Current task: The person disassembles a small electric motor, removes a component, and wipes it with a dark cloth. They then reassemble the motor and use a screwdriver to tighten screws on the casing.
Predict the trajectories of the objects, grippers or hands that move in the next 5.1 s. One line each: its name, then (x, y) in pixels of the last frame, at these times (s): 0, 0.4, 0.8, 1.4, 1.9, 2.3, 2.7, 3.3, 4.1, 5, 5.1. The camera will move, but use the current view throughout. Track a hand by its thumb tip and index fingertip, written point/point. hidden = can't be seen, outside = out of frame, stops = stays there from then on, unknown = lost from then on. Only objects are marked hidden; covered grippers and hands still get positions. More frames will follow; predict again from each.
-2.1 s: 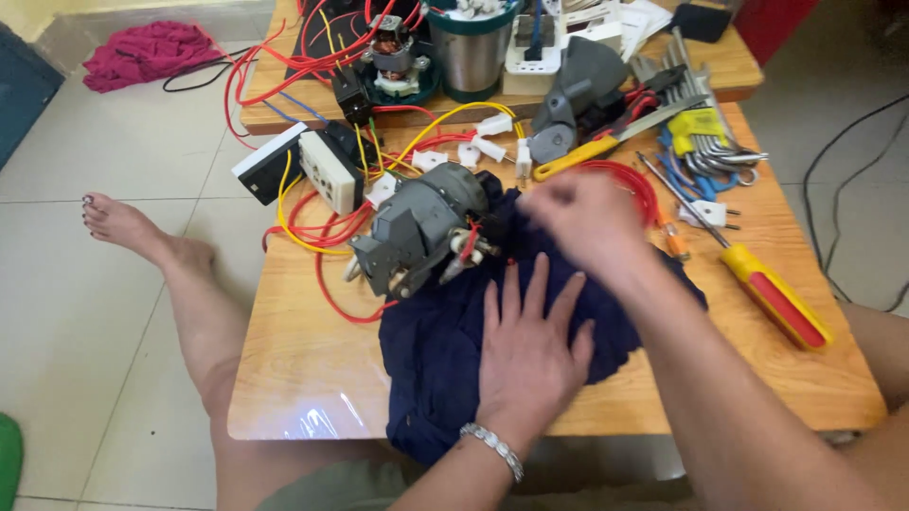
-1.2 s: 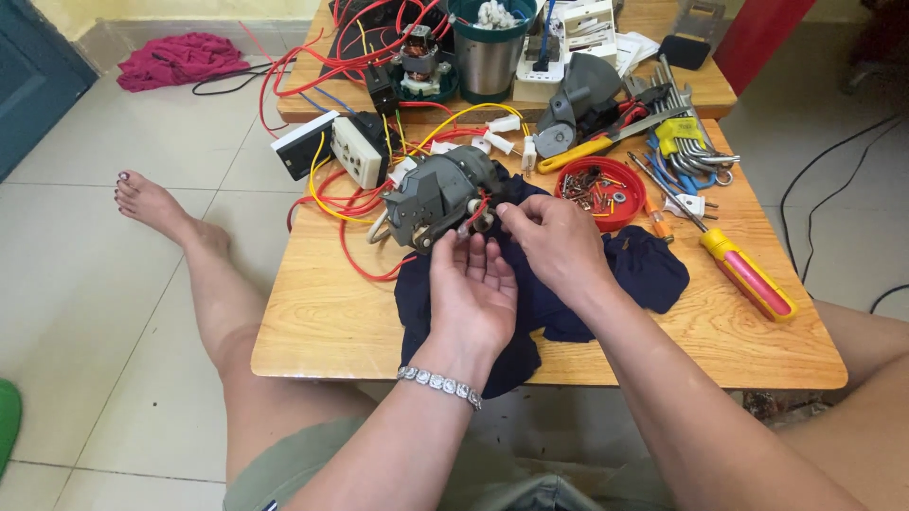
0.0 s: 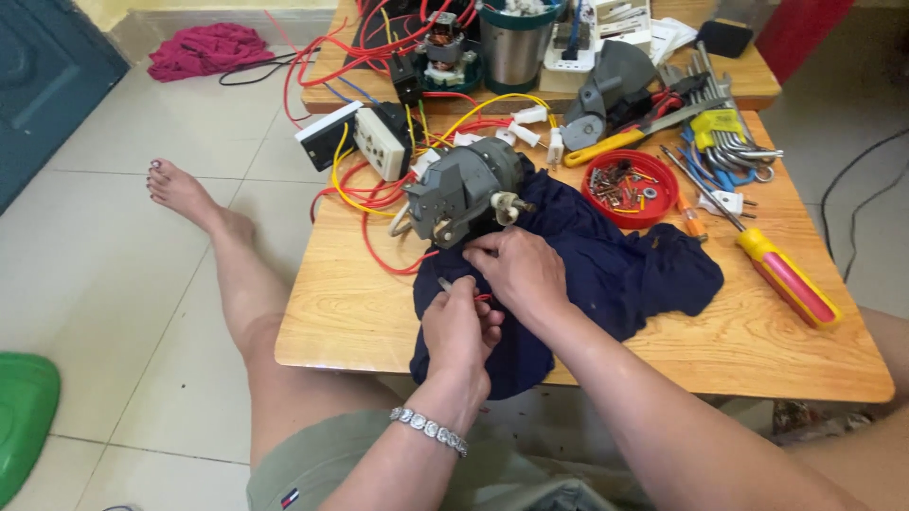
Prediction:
grey electric motor: (463, 190) (463, 190) (463, 190) (463, 190) (463, 190) (463, 190) (468, 184) (470, 186) (492, 187) (521, 195) (522, 193)
black capacitor with red wires: (484, 298) (493, 300) (529, 291) (567, 268) (574, 245) (563, 244) hidden hidden hidden hidden hidden
left hand: (472, 279)/(475, 295) (472, 284)/(478, 297) (518, 274)/(515, 290) (531, 265)/(533, 273) (523, 260)/(534, 280) (465, 222)/(469, 238) (447, 195)/(409, 177) (446, 193)/(416, 184) (460, 214)/(453, 202) (527, 234)/(525, 223) (526, 234)/(524, 222)
right hand: (472, 255)/(469, 251) (488, 258)/(485, 253) (605, 214)/(601, 206) (603, 249)/(593, 252) (593, 239)/(588, 227) (562, 212)/(560, 211) (501, 222)/(518, 189) (500, 228)/(520, 197) (546, 228)/(570, 195) (570, 242)/(558, 271) (569, 241)/(558, 271)

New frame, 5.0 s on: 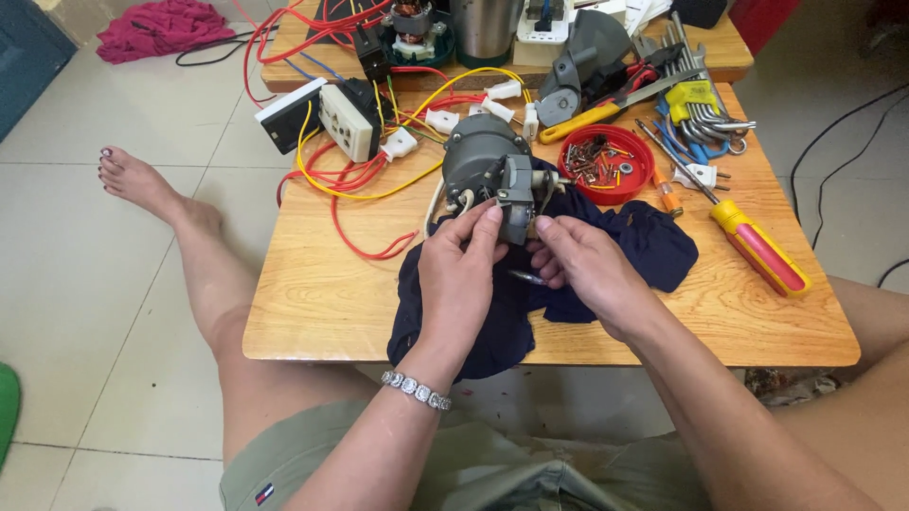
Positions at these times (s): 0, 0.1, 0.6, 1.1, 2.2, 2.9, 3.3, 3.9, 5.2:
grey electric motor: (490, 170) (490, 168) (479, 168) (470, 169) (439, 155) (432, 156) (439, 156) (494, 163) (502, 166)
left hand: (496, 210)/(494, 199) (494, 209)/(494, 198) (468, 207)/(472, 201) (443, 202)/(452, 203) (365, 160)/(385, 169) (351, 152)/(376, 165) (358, 156)/(383, 168) (472, 187)/(484, 191) (511, 197)/(497, 194)
right hand: (541, 217)/(531, 248) (540, 216)/(531, 247) (528, 215)/(516, 234) (495, 241)/(496, 227) (462, 261)/(458, 224) (478, 255)/(472, 230) (481, 253)/(474, 231) (553, 204)/(524, 239) (561, 198)/(549, 242)

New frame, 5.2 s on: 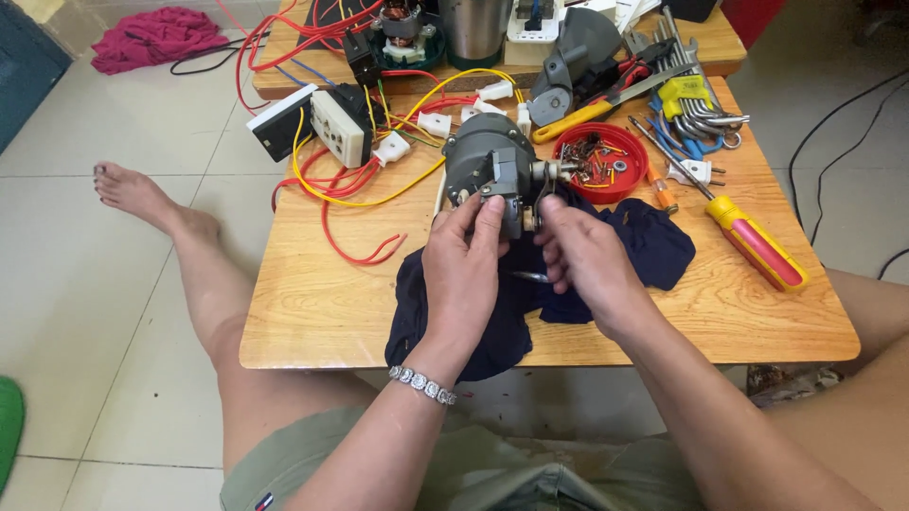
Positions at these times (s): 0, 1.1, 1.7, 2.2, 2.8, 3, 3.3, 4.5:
grey electric motor: (490, 168) (491, 169) (472, 166) stops
left hand: (499, 199)/(486, 196) (486, 203)/(477, 194) (449, 197)/(465, 204) (449, 201)/(463, 203) (448, 202)/(459, 201) (450, 202)/(458, 198) (440, 204)/(452, 202) (439, 194)/(445, 191)
right hand: (551, 198)/(541, 243) (545, 188)/(537, 192) (544, 180)/(548, 176) (543, 163)/(544, 179) (547, 169)/(547, 187) (541, 167)/(543, 186) (560, 171)/(555, 187) (511, 204)/(500, 237)

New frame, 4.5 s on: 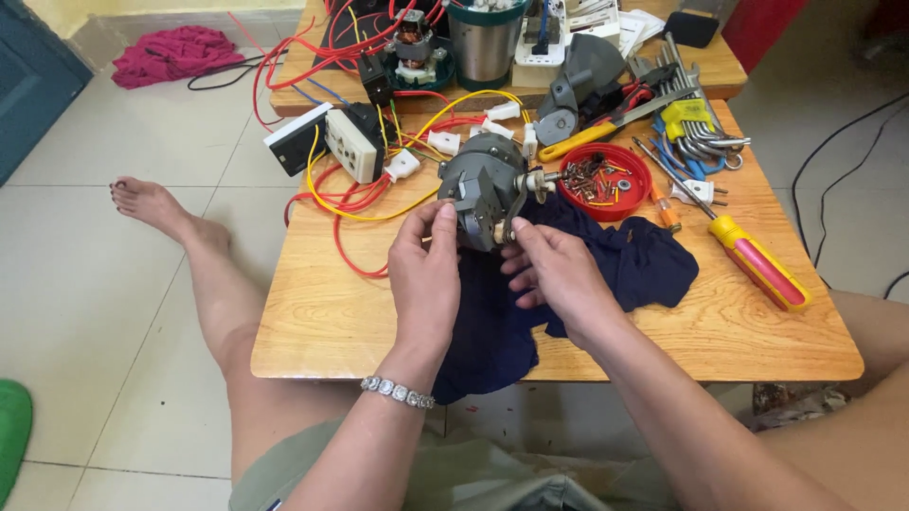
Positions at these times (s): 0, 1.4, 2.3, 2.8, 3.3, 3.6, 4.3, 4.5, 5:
grey electric motor: (483, 187) (516, 187) (512, 166) (469, 161) (501, 158) (492, 163) (496, 171) (500, 173) (502, 181)
left hand: (449, 209)/(454, 207) (481, 237)/(487, 226) (480, 182)/(506, 217) (407, 182)/(475, 200) (455, 173)/(507, 202) (434, 179)/(493, 205) (447, 193)/(482, 219) (454, 196)/(480, 222) (444, 195)/(480, 231)
right hand: (517, 220)/(506, 252) (568, 222)/(551, 257) (511, 214)/(496, 228) (454, 233)/(456, 220) (511, 215)/(500, 221) (512, 225)/(505, 222) (516, 233)/(510, 221) (511, 238)/(498, 222) (520, 259)/(504, 245)

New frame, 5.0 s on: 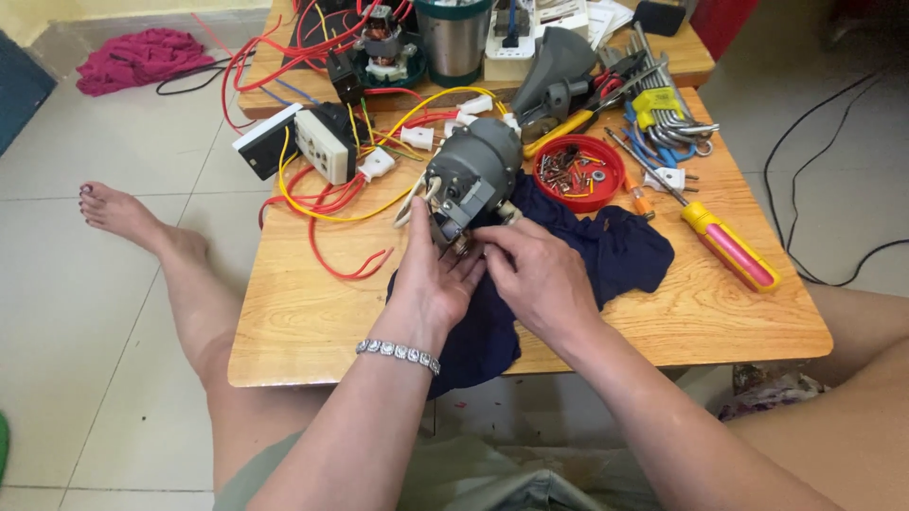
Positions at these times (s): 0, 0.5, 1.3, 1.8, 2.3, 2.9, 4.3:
grey electric motor: (472, 173) (481, 172) (469, 151) (484, 150) stops
large yellow and red screwdriver: (716, 236) (717, 228) (699, 235) (685, 232) (674, 239) (662, 280) (646, 283)
left hand: (413, 189)/(455, 225) (431, 194)/(460, 207) (417, 162)/(437, 175) (446, 141)/(431, 157) (453, 136)/(438, 149) (445, 135)/(441, 148) (444, 134)/(444, 154)
right hand: (492, 250)/(476, 238) (693, 233)/(715, 206) (685, 246)/(707, 229) (675, 246)/(690, 227) (678, 261)/(672, 241) (660, 299)/(646, 270) (646, 299)/(630, 276)

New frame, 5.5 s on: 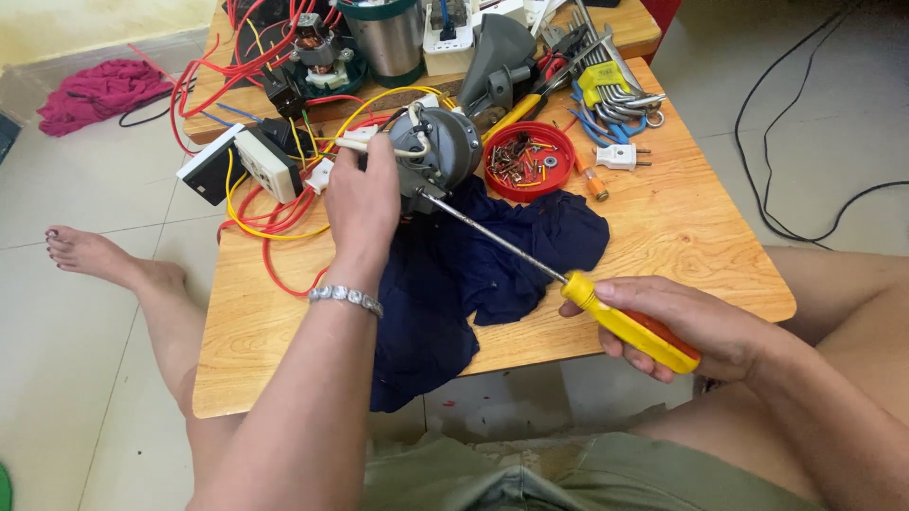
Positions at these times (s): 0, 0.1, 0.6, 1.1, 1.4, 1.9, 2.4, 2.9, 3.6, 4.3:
large yellow and red screwdriver: (604, 308) (597, 310) (603, 278) (582, 327) (583, 301) (595, 293) (594, 294) (608, 304) (585, 277) (590, 277)
left hand: (379, 137)/(377, 151) (383, 134)/(372, 149) (387, 144)/(380, 155) (383, 144)/(381, 161) (379, 145)/(378, 158) (378, 144)/(375, 158) (383, 140)/(376, 150) (381, 133)/(368, 154) (376, 148)/(351, 145) (379, 153)/(360, 153)
right hand: (601, 284)/(565, 312) (597, 288)/(558, 310) (598, 309)/(591, 264) (572, 310)/(535, 333) (569, 321)/(577, 295) (588, 320)/(579, 255) (581, 307)/(572, 287) (603, 280)/(607, 332) (586, 314)/(567, 256) (578, 305)/(564, 233)

